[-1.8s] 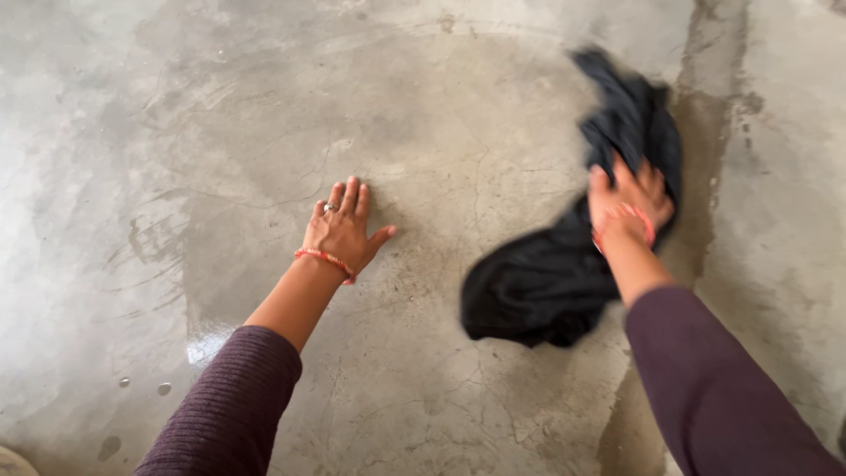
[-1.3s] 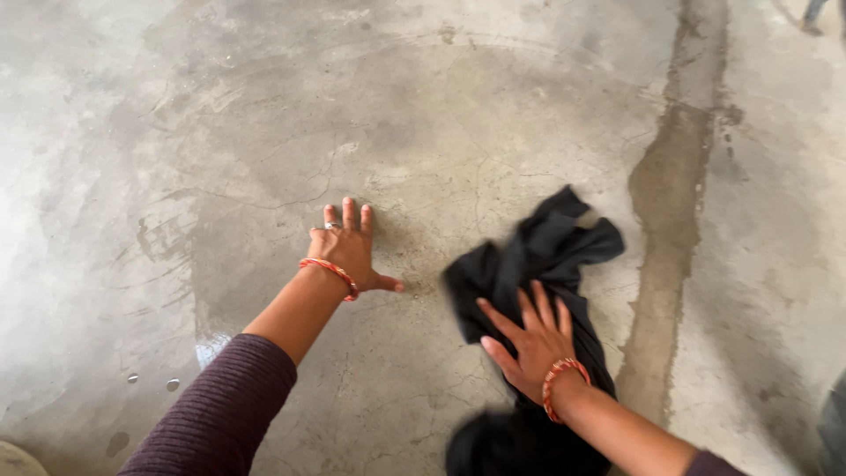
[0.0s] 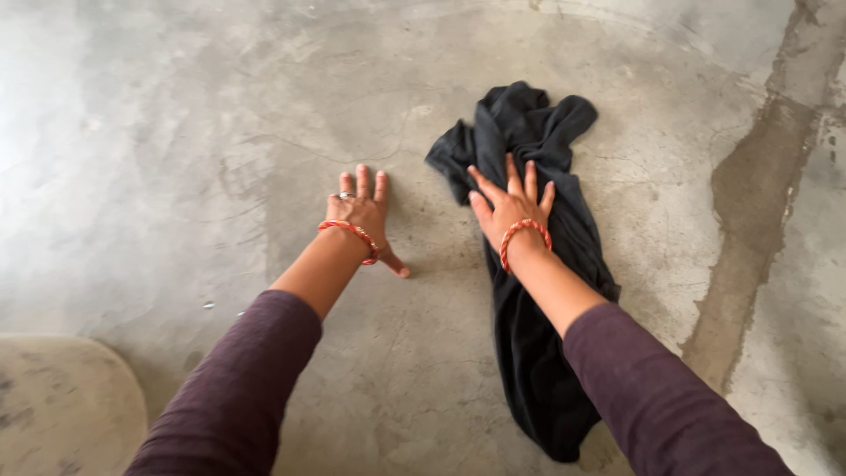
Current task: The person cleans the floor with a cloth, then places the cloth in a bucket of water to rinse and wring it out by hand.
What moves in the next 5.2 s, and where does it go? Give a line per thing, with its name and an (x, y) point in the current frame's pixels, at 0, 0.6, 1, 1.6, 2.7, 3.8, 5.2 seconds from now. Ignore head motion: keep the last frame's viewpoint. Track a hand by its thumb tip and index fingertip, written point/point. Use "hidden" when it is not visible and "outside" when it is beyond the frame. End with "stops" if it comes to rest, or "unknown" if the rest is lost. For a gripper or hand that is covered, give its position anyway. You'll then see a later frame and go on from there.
black cloth: (535, 264) (553, 285) (518, 243) (339, 279) (620, 246) (653, 293) (585, 337)
left hand: (402, 281)/(379, 171) (397, 285)/(367, 176) (387, 259)/(347, 190) (295, 240)/(247, 226) (475, 217)/(423, 175) (517, 385)/(497, 258) (531, 388)/(500, 273)
right hand: (471, 201)/(467, 172) (480, 245)/(479, 219) (425, 227)/(420, 183) (278, 278)/(257, 251) (581, 238)/(593, 203) (654, 250)/(663, 223) (536, 337)/(533, 301)

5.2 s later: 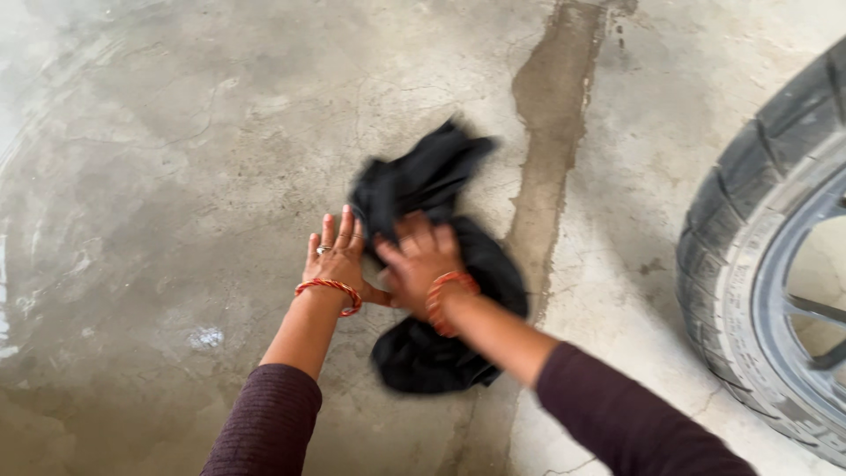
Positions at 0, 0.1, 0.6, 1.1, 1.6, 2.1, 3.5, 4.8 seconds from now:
black cloth: (436, 258) (433, 269) (558, 269) (517, 260) (299, 376) (396, 328) outside outside
left hand: (394, 311)/(355, 216) (386, 310)/(356, 213) (395, 322)/(371, 220) (394, 299)/(368, 215) (240, 404)/(197, 385) (317, 390)/(281, 354) outside outside
right hand: (393, 266)/(387, 236) (383, 278)/(378, 240) (571, 253)/(583, 227) (462, 262)/(464, 222) (268, 467)/(239, 455) (376, 340)/(352, 320) outside outside

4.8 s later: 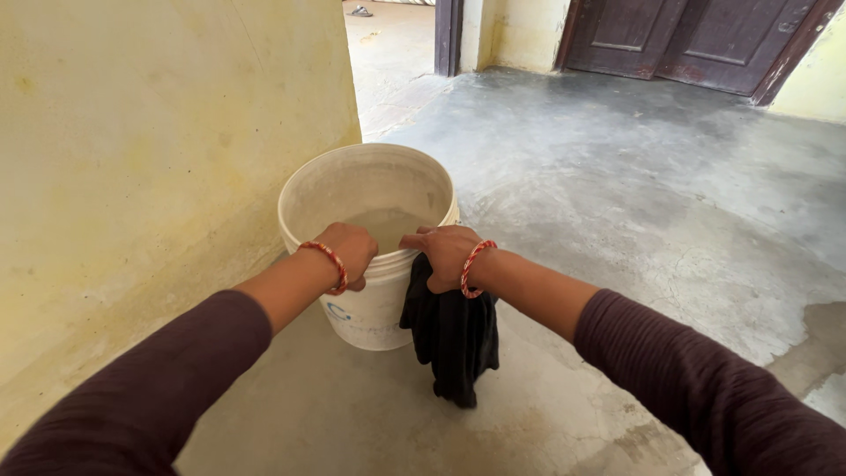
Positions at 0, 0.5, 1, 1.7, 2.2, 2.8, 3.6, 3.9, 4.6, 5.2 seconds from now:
black cloth: (452, 324) (456, 365) (384, 197) (357, 269) (352, 236) (353, 278) (391, 309) (393, 331) (400, 315) (398, 323)
white plastic bucket: (370, 245) (349, 282) stops
left hand: (349, 280)/(351, 270) (323, 346)/(327, 334) (340, 335)/(323, 313) (320, 197)/(317, 213) (285, 175)/(274, 201) (303, 235)/(281, 242) (371, 320)/(360, 313) (372, 317)/(361, 308) (375, 320)/(366, 306) (358, 295)/(347, 279)
right hand: (442, 281)/(404, 245) (458, 308)/(411, 300) (396, 67)/(388, 46) (349, 191)/(357, 218) (406, 171)/(400, 181) (385, 227)/(392, 192) (397, 343)/(398, 339) (399, 339)/(400, 335) (392, 377)/(391, 369) (383, 281)/(385, 270)

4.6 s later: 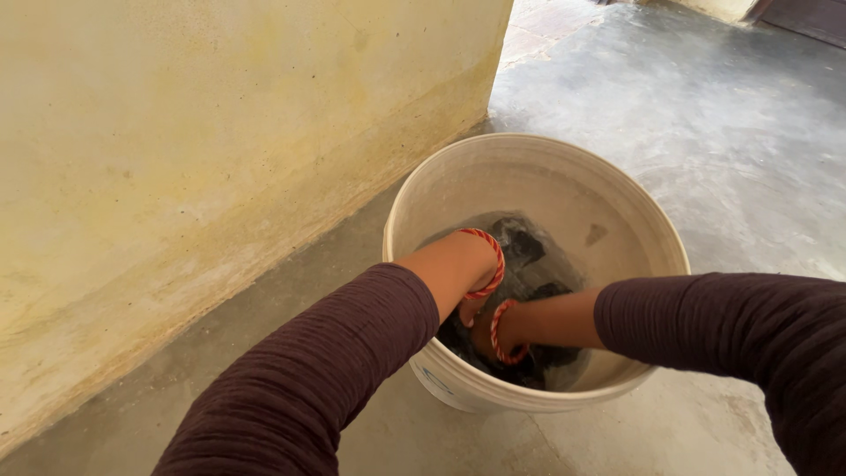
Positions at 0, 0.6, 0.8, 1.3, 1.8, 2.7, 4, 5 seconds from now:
black cloth: (513, 304) (508, 311) (506, 305) (503, 305) (503, 302) (505, 287) (582, 113) (540, 141)
left hand: (489, 305)/(479, 283) (472, 269)/(460, 244) (488, 272)/(479, 244) (486, 301)/(473, 268) (501, 323)/(484, 290) (469, 311)/(440, 290) (538, 242)/(513, 214) (497, 98)/(499, 102)
right hand: (486, 366)/(484, 355) (502, 259)/(505, 246) (509, 245)/(515, 230) (486, 278)/(488, 258) (491, 355)/(489, 332) (522, 277)/(527, 248) outside (512, 257)/(510, 234)

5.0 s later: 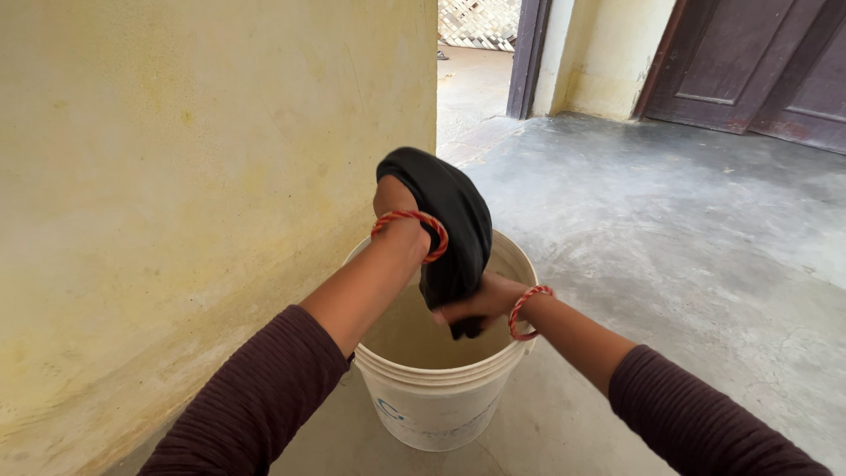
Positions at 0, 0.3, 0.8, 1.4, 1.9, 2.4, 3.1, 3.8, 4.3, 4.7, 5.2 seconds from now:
black cloth: (452, 231) (435, 217) (458, 249) (464, 242) (433, 268) (449, 255) (460, 288) (456, 287) (449, 258) (446, 254) (437, 208)
left hand: (418, 205)/(422, 207) (389, 215)/(391, 213) (390, 230)/(407, 290) (418, 217)/(448, 225) (382, 258)/(398, 258) (419, 214)/(411, 237) (487, 346)/(496, 339) (478, 348)/(477, 337) (376, 229)/(405, 250) (415, 253)/(472, 298) (403, 184)/(381, 198)
right hand: (439, 319)/(445, 304) (474, 251)/(467, 243) (478, 211)/(473, 199) (477, 206)/(453, 207) (457, 262)/(440, 261) (469, 218)/(445, 236) (442, 252)/(444, 260) (449, 249)/(451, 262) (455, 192)/(465, 207) (424, 206)/(438, 211) (486, 178)/(479, 186)

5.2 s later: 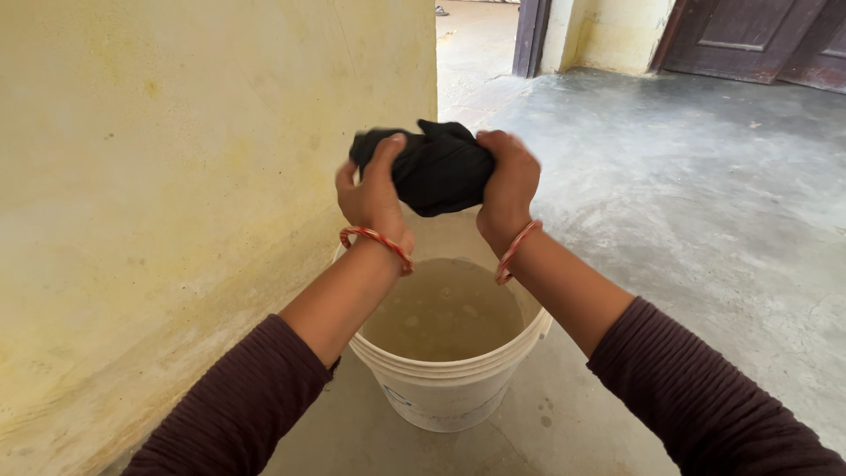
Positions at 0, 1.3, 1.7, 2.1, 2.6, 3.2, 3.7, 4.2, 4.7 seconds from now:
black cloth: (434, 168) (464, 260) (460, 262) (544, 212) (609, 306) stops
white plastic bucket: (443, 315) (443, 315) (443, 315) (443, 315) (443, 315) (449, 318) (424, 329) (232, 443) outside
left hand: (394, 142)/(371, 159) (505, 316)/(498, 310) (497, 318)/(493, 308) (537, 283)/(542, 284) (582, 236)/(572, 217) (351, 349)/(338, 342) (327, 375)/(325, 365) outside outside
right hand: (488, 132)/(481, 141) (443, 191)/(461, 220) (438, 189)/(456, 222) (568, 130)/(570, 162) (624, 207)/(625, 221) (537, 225)/(502, 241) (515, 230)/(480, 250) (326, 293)/(312, 316) (223, 415)/(220, 427)

